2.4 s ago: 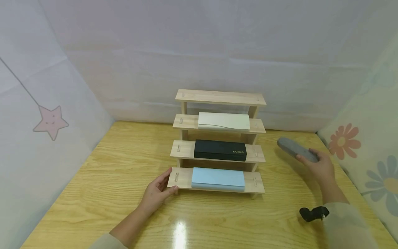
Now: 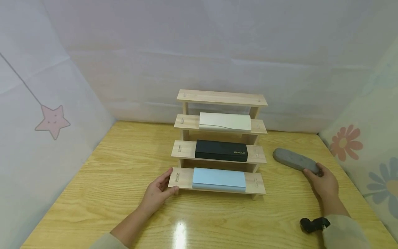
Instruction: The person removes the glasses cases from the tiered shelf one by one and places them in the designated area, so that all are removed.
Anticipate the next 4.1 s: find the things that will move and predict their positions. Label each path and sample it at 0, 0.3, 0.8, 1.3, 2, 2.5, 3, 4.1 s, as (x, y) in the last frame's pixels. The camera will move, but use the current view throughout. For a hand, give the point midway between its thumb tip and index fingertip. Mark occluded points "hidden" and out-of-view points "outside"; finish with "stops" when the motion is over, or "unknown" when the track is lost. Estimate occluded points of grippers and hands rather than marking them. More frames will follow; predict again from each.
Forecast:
right hand: (308, 166) (306, 164) (305, 161) (300, 142) (274, 120) (259, 117) (244, 118) (224, 121)

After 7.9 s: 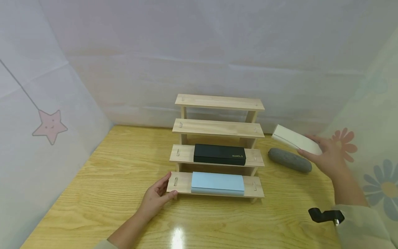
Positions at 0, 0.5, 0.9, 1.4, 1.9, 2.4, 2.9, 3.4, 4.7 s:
white glasses case: (297, 142) (295, 153) (293, 159) (289, 165) (287, 170) (286, 170) (286, 170) (290, 168) (291, 162)
right hand: (297, 143) (297, 153) (294, 161) (290, 167) (288, 172) (286, 174) (288, 174) (299, 171) (300, 165)

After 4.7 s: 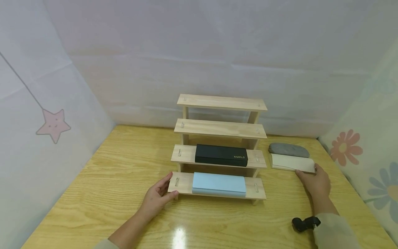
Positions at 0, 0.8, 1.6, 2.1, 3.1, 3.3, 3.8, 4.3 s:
right hand: (303, 166) (290, 150) (264, 147) (245, 150) (221, 153) (220, 154) (220, 154) (226, 153)

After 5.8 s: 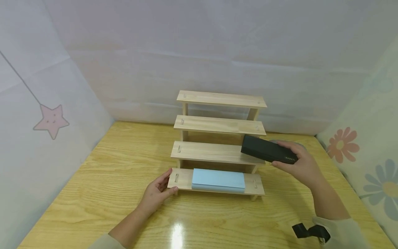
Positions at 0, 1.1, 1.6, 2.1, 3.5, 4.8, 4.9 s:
black glasses case: (269, 151) (294, 157) (298, 162) (297, 169) (291, 178) (292, 172) (292, 172)
right hand: (269, 152) (296, 158) (299, 164) (297, 171) (291, 181) (298, 174) (301, 174)

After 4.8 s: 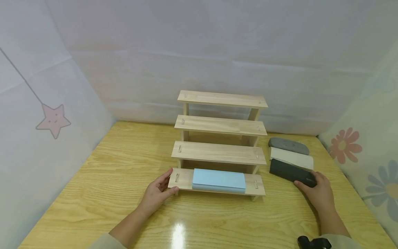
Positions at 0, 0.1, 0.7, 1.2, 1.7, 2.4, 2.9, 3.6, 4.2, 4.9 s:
right hand: (299, 175) (302, 174) (308, 173) (309, 169) (312, 168) (291, 160) (274, 160) (250, 169) (232, 176) (221, 181)

